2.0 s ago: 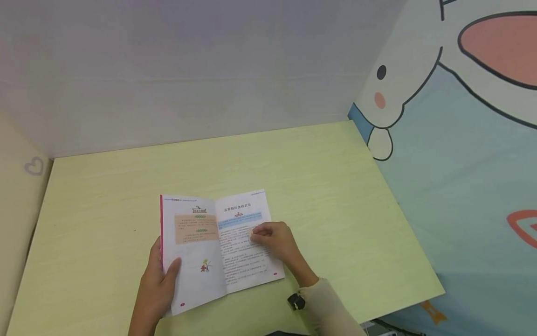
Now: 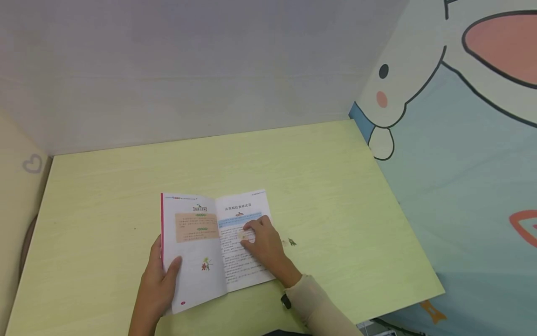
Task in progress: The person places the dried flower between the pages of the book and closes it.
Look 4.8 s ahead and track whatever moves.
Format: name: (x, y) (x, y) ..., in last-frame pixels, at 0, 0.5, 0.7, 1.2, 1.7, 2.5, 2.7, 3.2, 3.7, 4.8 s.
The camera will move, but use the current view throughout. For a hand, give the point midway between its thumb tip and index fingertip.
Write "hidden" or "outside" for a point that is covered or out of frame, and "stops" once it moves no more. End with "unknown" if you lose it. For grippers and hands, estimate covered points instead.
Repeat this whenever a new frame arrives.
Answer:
right hand: (242, 236) (242, 233) (251, 230) (269, 230) (266, 232) (269, 226) (268, 224) (238, 233) (208, 261) (264, 226)

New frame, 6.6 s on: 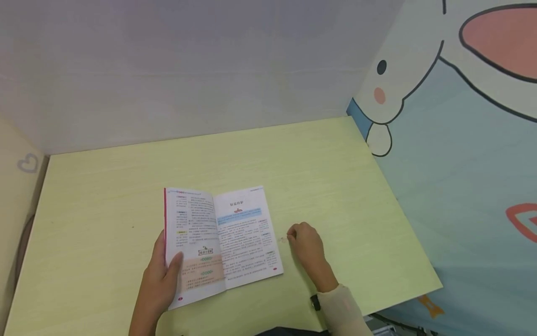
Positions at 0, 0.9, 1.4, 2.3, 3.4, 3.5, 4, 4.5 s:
dark green dried sprig: hidden (293, 229) (280, 234) (237, 234) stops
right hand: (288, 238) (285, 228) (276, 229) (244, 228) (269, 224) (267, 226) (265, 226) (268, 222)

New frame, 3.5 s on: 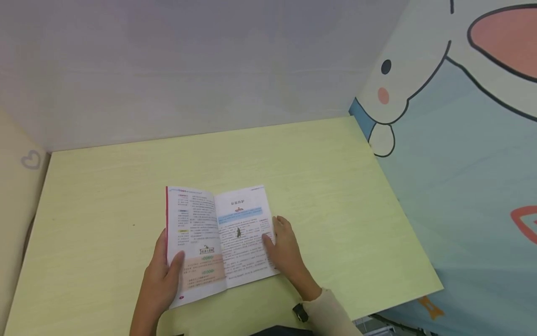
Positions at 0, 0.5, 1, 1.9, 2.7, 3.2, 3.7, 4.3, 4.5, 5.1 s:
right hand: (268, 225) (267, 226) (270, 222) (260, 225) (212, 261) (206, 274) (248, 237) (283, 239) stops

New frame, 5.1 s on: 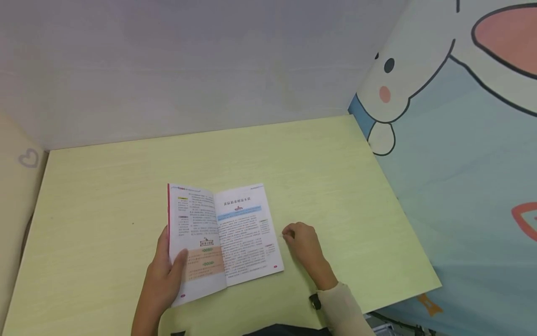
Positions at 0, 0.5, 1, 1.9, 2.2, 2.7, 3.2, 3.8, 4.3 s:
tiny pale pink dried flower: hidden hidden (284, 218) (259, 220) (253, 223) (247, 225) stops
right hand: (283, 236) (286, 228) (283, 220) (263, 216) (257, 218) (245, 222) (244, 225) (243, 230) (248, 231)

